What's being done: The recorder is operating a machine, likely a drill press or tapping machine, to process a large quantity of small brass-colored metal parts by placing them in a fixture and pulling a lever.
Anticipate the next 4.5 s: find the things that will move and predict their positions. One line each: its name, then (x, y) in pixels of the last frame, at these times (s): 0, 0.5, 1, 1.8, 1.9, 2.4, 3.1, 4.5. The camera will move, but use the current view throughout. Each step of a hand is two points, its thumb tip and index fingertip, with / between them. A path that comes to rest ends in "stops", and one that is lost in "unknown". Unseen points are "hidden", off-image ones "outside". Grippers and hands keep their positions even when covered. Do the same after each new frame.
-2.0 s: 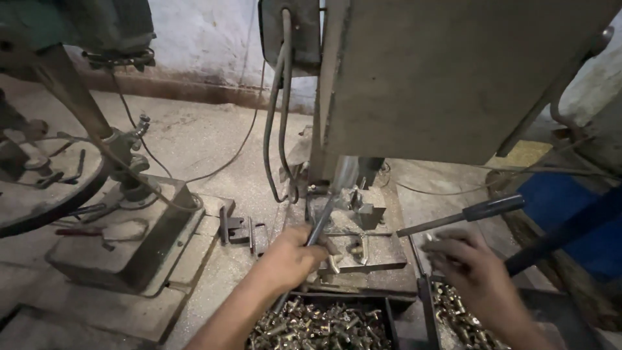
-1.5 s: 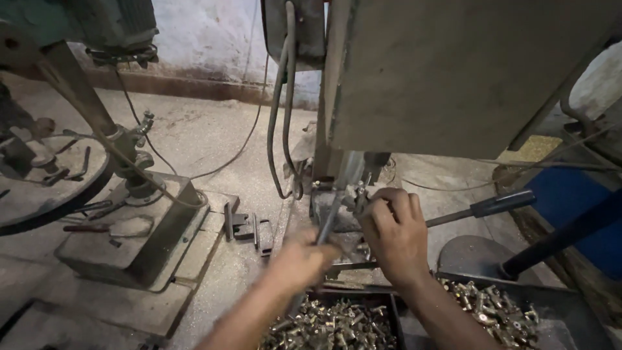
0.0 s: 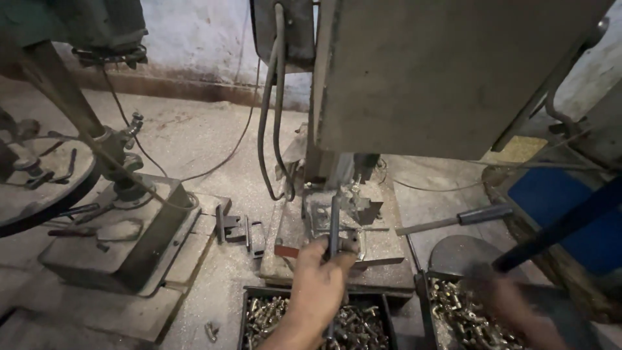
steel clamp lever rod: (334, 243) (310, 236) (306, 235) (311, 233) (314, 233) (319, 235) (336, 241) (312, 234)
small brass fitting: (354, 192) (354, 192) (325, 264) hidden hidden hidden hidden hidden
left hand: (349, 260)/(356, 255) (319, 255)/(325, 252) (314, 252)/(321, 251) (317, 254)/(323, 251) (323, 254)/(328, 251) (328, 253)/(333, 248) (357, 256)/(362, 250) (320, 253)/(323, 250)

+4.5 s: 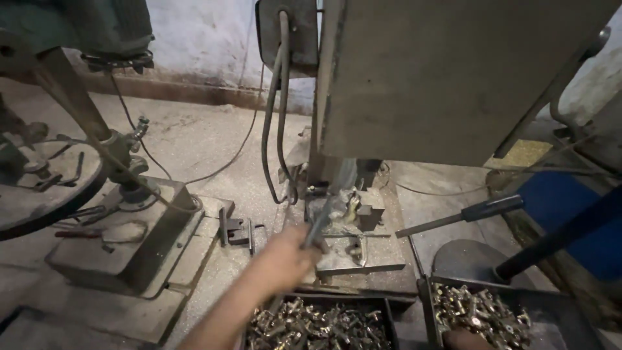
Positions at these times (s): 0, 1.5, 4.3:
steel clamp lever rod: (312, 237) (332, 244) (305, 241)
feed lever with dark grip: (462, 216) (451, 240) (459, 222)
small brass fitting: hidden (354, 199) (329, 265)
left hand: (319, 256)/(323, 254) (351, 259)/(353, 257) (313, 260)/(321, 257)

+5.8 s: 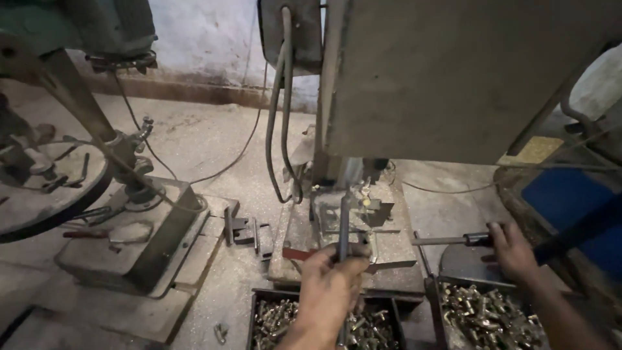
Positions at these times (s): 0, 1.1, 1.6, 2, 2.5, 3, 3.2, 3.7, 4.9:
steel clamp lever rod: (343, 245) (316, 242) (316, 242) (314, 241) (318, 242) (318, 241) (317, 242) (338, 248) (341, 247)
feed lever with dark grip: (465, 240) (467, 217) stops
small brass fitting: hidden hidden hidden hidden (421, 253) (390, 248) (369, 222) (361, 203) (361, 203)
left hand: (364, 264)/(367, 257) (323, 264)/(331, 259) (319, 261)/(331, 256) (319, 262)/(328, 260) (325, 261)/(332, 259) (323, 259)/(331, 256) (322, 260)/(327, 260) (358, 273)/(362, 264) (359, 269)/(366, 262)

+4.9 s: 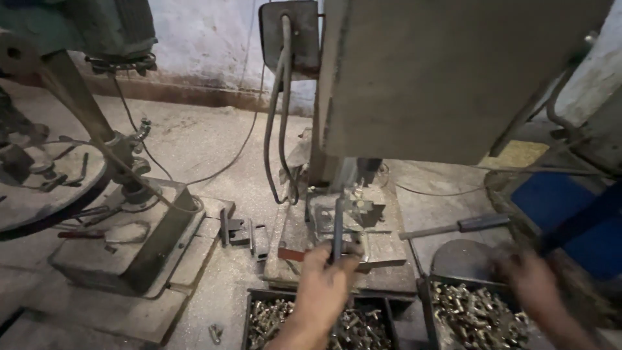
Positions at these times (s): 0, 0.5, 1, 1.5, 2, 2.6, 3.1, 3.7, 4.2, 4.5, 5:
steel clamp lever rod: (337, 245) (340, 251) (315, 241) (316, 242) (315, 237) (315, 232) (304, 236) (307, 243) (329, 249) stops
feed lever with dark grip: (458, 227) (458, 227) (458, 227) (458, 227) (458, 227) (458, 227) (458, 227) (458, 227) (448, 214) (454, 231) (450, 245)
small brass fitting: hidden hidden hidden hidden hidden hidden hidden (343, 211) (351, 200) stops
left hand: (355, 266)/(361, 259) (354, 269)/(361, 264) (322, 261)/(328, 258) (321, 262)/(331, 257) (319, 253)/(325, 252) (316, 249)/(324, 249) (308, 250)/(315, 248) (310, 258)/(319, 252) (351, 266)/(349, 266) (350, 266)/(354, 260) (352, 267)/(357, 261)

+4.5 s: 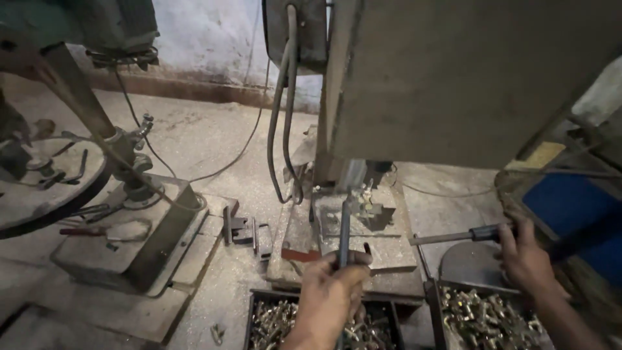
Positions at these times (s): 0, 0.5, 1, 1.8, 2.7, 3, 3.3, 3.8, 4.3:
steel clamp lever rod: (344, 250) (343, 255) (342, 254) (316, 250) (346, 259) (344, 255) (343, 254) (343, 258) (314, 252)
feed lever with dark grip: (470, 234) (467, 249) (476, 227) (476, 227) (477, 231) (470, 241) (461, 254) (475, 231) (475, 231)
small brass fitting: hidden hidden hidden (445, 283) (370, 224) stops
left hand: (363, 273)/(367, 266) (366, 275)/(371, 269) (361, 277)/(362, 273) (319, 267)/(328, 265) (364, 281)/(365, 279) (364, 277)/(369, 272) (365, 277)/(368, 273) (366, 278)/(368, 272) (324, 269)/(332, 268)
right hand: (501, 226)/(509, 215) (499, 241)/(502, 238) outside (449, 306)/(454, 304) (487, 199)/(510, 176) (496, 226)/(498, 226) (484, 244)/(486, 246) (501, 294)/(497, 289) outside

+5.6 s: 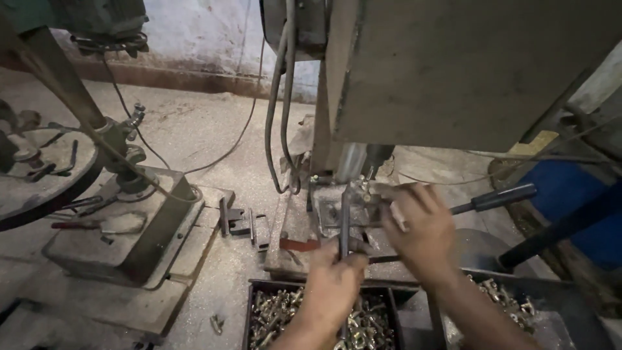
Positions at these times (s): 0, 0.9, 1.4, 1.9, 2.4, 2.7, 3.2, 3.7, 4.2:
steel clamp lever rod: (344, 239) (348, 239) (350, 244) (315, 235) (323, 235) (318, 235) (342, 242) stops
feed lever with dark grip: (472, 205) (465, 241) (480, 214) (480, 214) (480, 214) (480, 214) (480, 214) (466, 234) (468, 230)
small brass fitting: hidden hidden hidden hidden (432, 265) (365, 214) (367, 192) stops
left hand: (362, 266)/(366, 258) (371, 259)/(375, 251) (369, 267)/(371, 259) (320, 252)/(327, 249) (329, 253)/(336, 252) (326, 252)/(334, 249) (362, 264)/(367, 256) (365, 260)/(369, 254) (365, 260)/(368, 259)
right hand: (386, 208)/(383, 191) (487, 228)/(487, 228) (483, 315)/(477, 313) (459, 340)/(464, 334) (439, 269)/(437, 255) (369, 233)/(370, 225) (435, 193)/(445, 174) (495, 225)/(495, 225) (520, 227)/(521, 235)

